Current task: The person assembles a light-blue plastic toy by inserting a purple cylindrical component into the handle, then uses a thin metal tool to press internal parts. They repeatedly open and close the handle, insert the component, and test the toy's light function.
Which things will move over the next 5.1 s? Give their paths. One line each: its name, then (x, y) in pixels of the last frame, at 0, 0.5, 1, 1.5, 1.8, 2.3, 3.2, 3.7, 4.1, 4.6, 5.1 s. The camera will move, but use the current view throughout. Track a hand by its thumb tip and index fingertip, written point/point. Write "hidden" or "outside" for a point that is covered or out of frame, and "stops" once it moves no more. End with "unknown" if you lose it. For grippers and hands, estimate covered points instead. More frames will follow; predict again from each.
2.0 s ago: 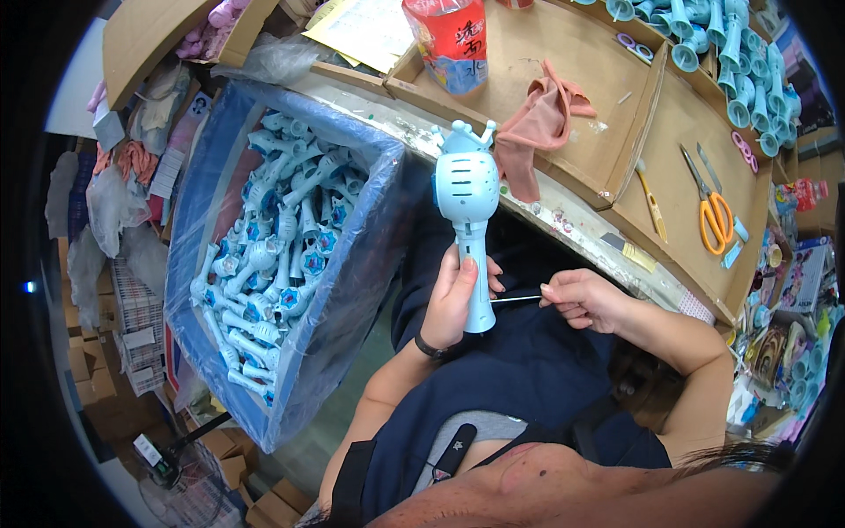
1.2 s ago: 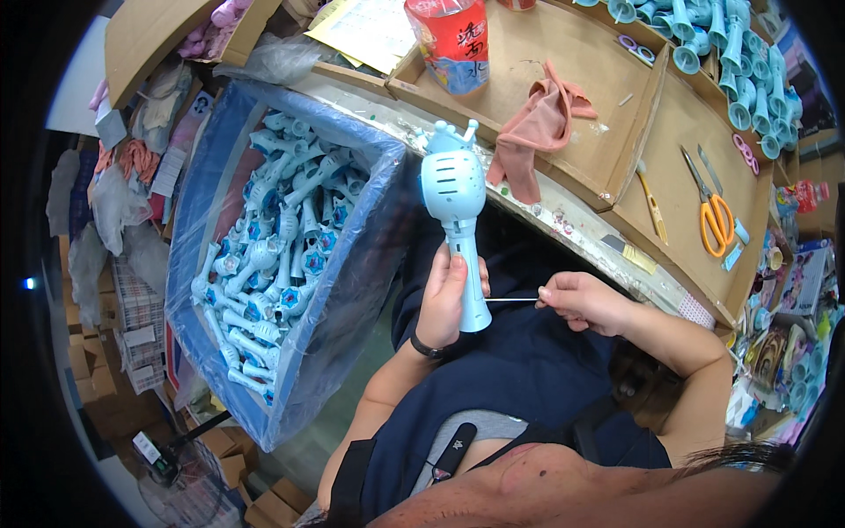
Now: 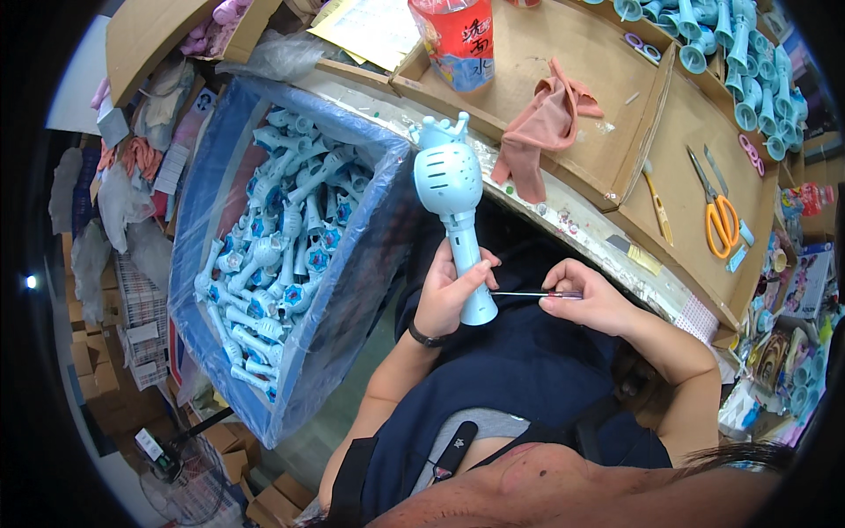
light-blue toy wand with crown: (458, 218) (460, 220) (420, 215) (432, 221) (448, 220) (464, 244) (501, 252) (499, 260) (484, 277) (494, 270) (485, 274)
thin metal tool: (535, 293) (529, 294) (528, 295) (542, 282) hidden hidden (669, 223) stops
left hand: (484, 264)/(478, 236) (451, 250)/(474, 234) (421, 246)/(442, 215) (418, 244)/(458, 197) (447, 244)/(473, 211) (486, 268)/(510, 236) (511, 289)/(519, 266) (508, 296)/(520, 272) (466, 285)/(491, 263) (473, 270)/(495, 252) (490, 295)/(519, 270)
right hand: (543, 296)/(548, 292) (547, 302)/(553, 293) (554, 296)/(553, 316) (487, 321)/(519, 279) (521, 309)/(546, 284) (635, 249)/(648, 237) (491, 339)/(503, 284) (491, 345)/(503, 295) (482, 321)/(476, 301) (507, 284)/(492, 302) (506, 280)/(487, 312)

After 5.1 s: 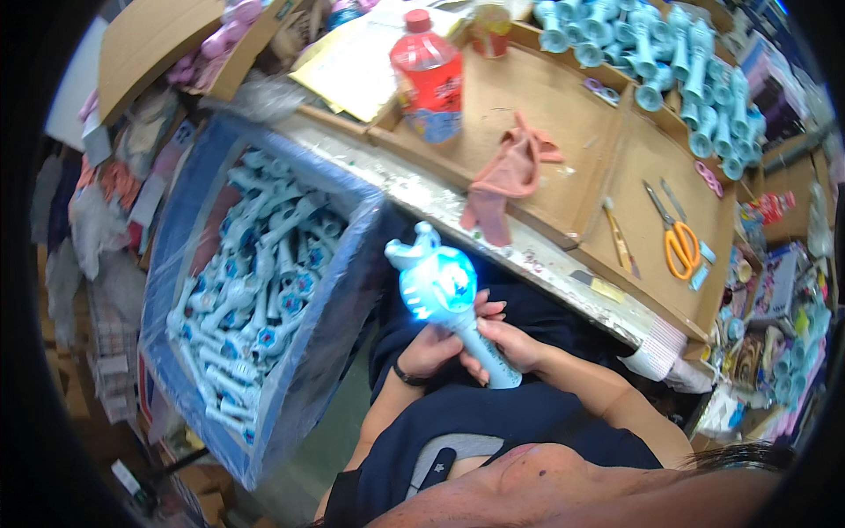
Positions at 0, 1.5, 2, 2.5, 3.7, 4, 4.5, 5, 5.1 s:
light-blue toy wand with crown: (457, 314) (403, 264) (391, 268) (393, 269) (419, 270) (429, 270) (430, 278) (415, 272) (415, 270)
thin metal tool: (629, 252) (470, 301) (476, 322) (477, 330) (472, 327) (480, 331) (485, 344) (483, 334) (489, 331)
left hand: (463, 333)/(489, 309) (428, 288)/(420, 274) (419, 288)/(402, 273) (429, 288)/(398, 272) (437, 294)/(427, 277) (444, 296)/(431, 274) (442, 310)/(434, 281) (417, 294)/(422, 275) (417, 296)/(423, 275)
right hand: (478, 319)/(461, 350) (459, 348)/(462, 312) (491, 335)/(487, 323) (494, 340)/(492, 331) (488, 327)/(487, 333) (493, 339)/(496, 331) (501, 351)/(501, 357) (507, 341)/(504, 327) (506, 339)/(505, 328)

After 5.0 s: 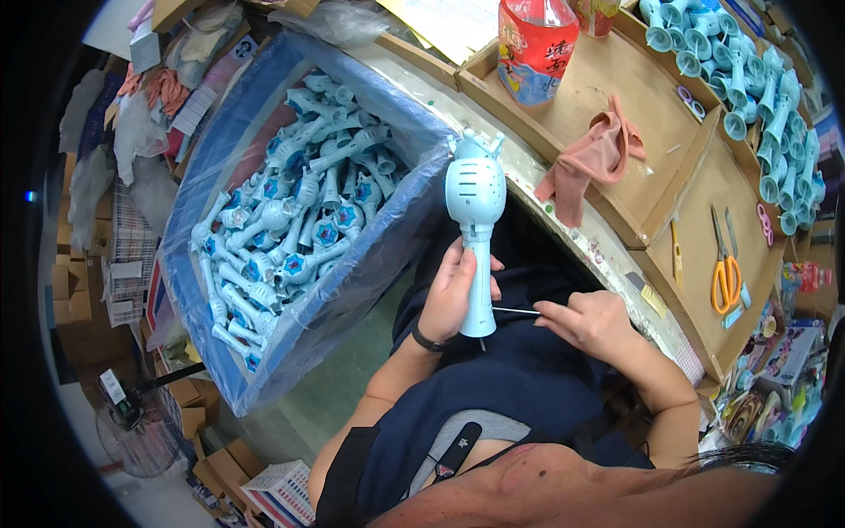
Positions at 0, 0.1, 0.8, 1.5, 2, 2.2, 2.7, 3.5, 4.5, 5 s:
light-blue toy wand with crown: (477, 231) (478, 229) (477, 230) (475, 231) (450, 226) (446, 221) (448, 230) (417, 222) (438, 239) (457, 230)
thin metal tool: (528, 312) (535, 310) (532, 312) (530, 314) (524, 309) (537, 297) (509, 314) (514, 294) (517, 303) (534, 272)
light-blue battery cover: hidden hidden hidden hidden hidden hidden hidden hidden (479, 277) (498, 279)
right hand: (550, 325)/(550, 309) (549, 322)/(549, 311) (552, 324)/(553, 305) (547, 326)/(559, 308) (529, 319)/(532, 304) (543, 307)/(542, 294) (526, 327)/(525, 318) (522, 310)/(520, 305) (528, 313)/(529, 314) (528, 312)/(538, 293)

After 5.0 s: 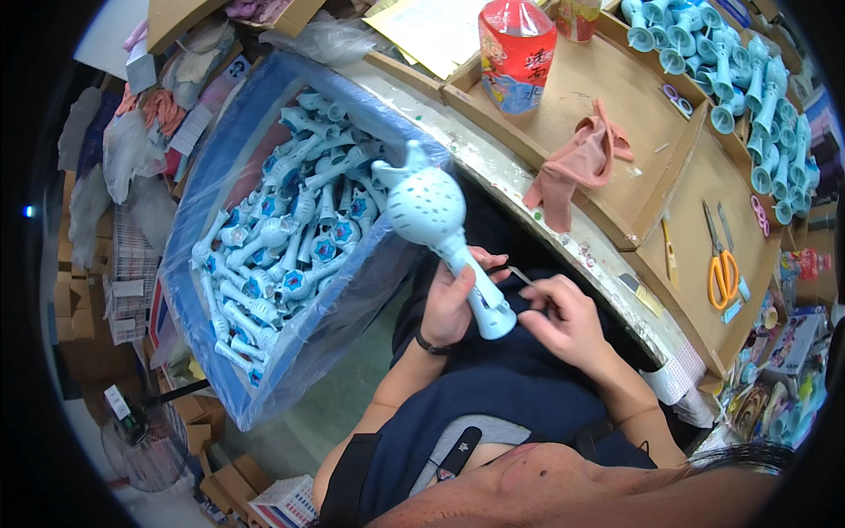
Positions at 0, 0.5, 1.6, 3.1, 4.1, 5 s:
light-blue toy wand with crown: (448, 242) (474, 242) (492, 254) (483, 245) (479, 241) (460, 231)
thin metal tool: (526, 279) (707, 217) (686, 243) (558, 301) (552, 300) (604, 249)
purple cylindrical battery: hidden (488, 288) (497, 303) (525, 314) (520, 325) (561, 281)
light-blue battery cover: (486, 286) (710, 246) hidden (703, 272) stops
left hand: (469, 268)/(480, 252) (477, 269)/(490, 242) (506, 296)/(506, 259) (464, 265)/(495, 259) (465, 261)/(491, 257) (434, 247)/(475, 224)
right hand: (521, 318)/(530, 299) (701, 257)/(713, 254) (674, 247)/(676, 245) (522, 325)/(528, 300) (521, 334)/(526, 313) (582, 277)/(575, 259)

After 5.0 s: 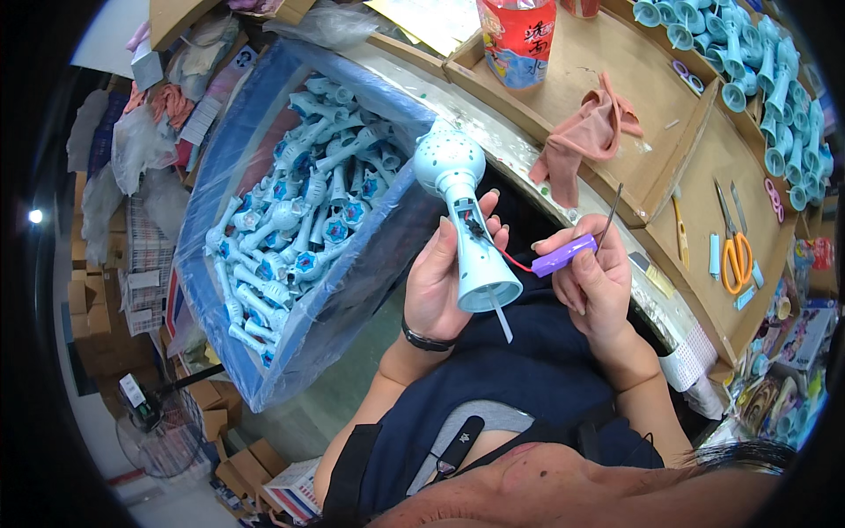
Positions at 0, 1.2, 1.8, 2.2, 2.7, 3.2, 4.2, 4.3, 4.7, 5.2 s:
light-blue toy wand with crown: (462, 205) (476, 207) (483, 214) (483, 216) (484, 211) (473, 209) (498, 208) (503, 207) (515, 218) (531, 224)
thin metal tool: (609, 222) (617, 191) (539, 257) (529, 260) (511, 248) (528, 232) (705, 231) stops
purple cylindrical battery: (564, 255) (601, 232) (557, 293) (552, 296) (527, 279) (534, 269) (546, 254) (575, 248) (558, 255) (554, 240)
left hand: (436, 221)/(478, 198) (480, 248)/(495, 208) (494, 265)/(489, 212) (499, 269)/(484, 214) (499, 262)/(484, 213) (491, 244)/(485, 215) (509, 250)/(506, 212) (510, 247)/(508, 212) (504, 250)/(510, 216) (516, 252)/(527, 227)
right hand: (585, 250)/(579, 233) (617, 207)/(598, 217) (518, 292)/(527, 270) (520, 284)/(527, 276) (506, 272)/(521, 255) (514, 291)/(528, 256) (550, 268)/(544, 250) (563, 269)/(565, 251) (531, 282)/(531, 257) (555, 270)/(542, 259)

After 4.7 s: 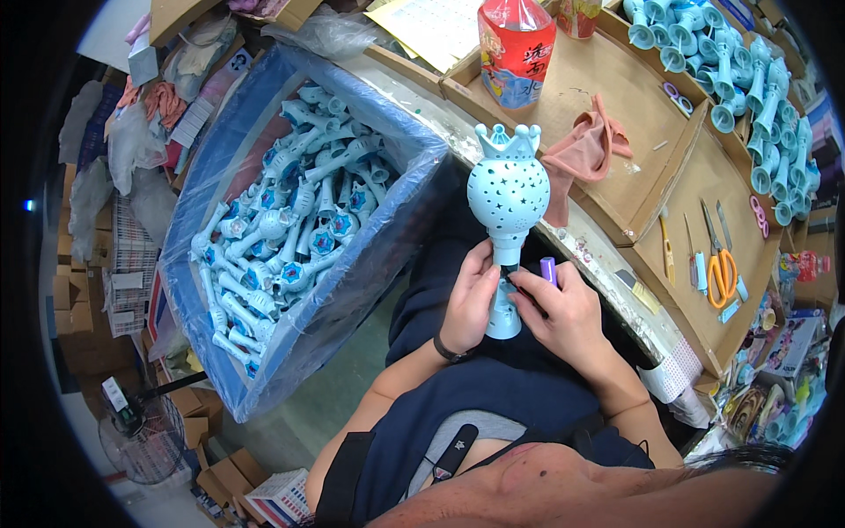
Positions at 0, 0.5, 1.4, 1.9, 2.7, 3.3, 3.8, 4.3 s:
purple cylindrical battery: (548, 273) (544, 258) (541, 292) (548, 284) (541, 280) (533, 292) (537, 298) (541, 298)
left hand: (495, 268)/(501, 234) (507, 269)/(517, 245) (495, 259)/(509, 235) (508, 282)/(506, 236) (507, 274)/(508, 241) (511, 269)/(516, 247) (505, 264)/(514, 242) (512, 271)/(518, 239)
right hand: (521, 299)/(522, 275) (544, 287)/(532, 277) (523, 306)/(518, 299) (517, 293)/(536, 270) (538, 290)/(545, 248) (539, 292)/(533, 263) (544, 295)/(536, 267) (540, 300)/(541, 271)

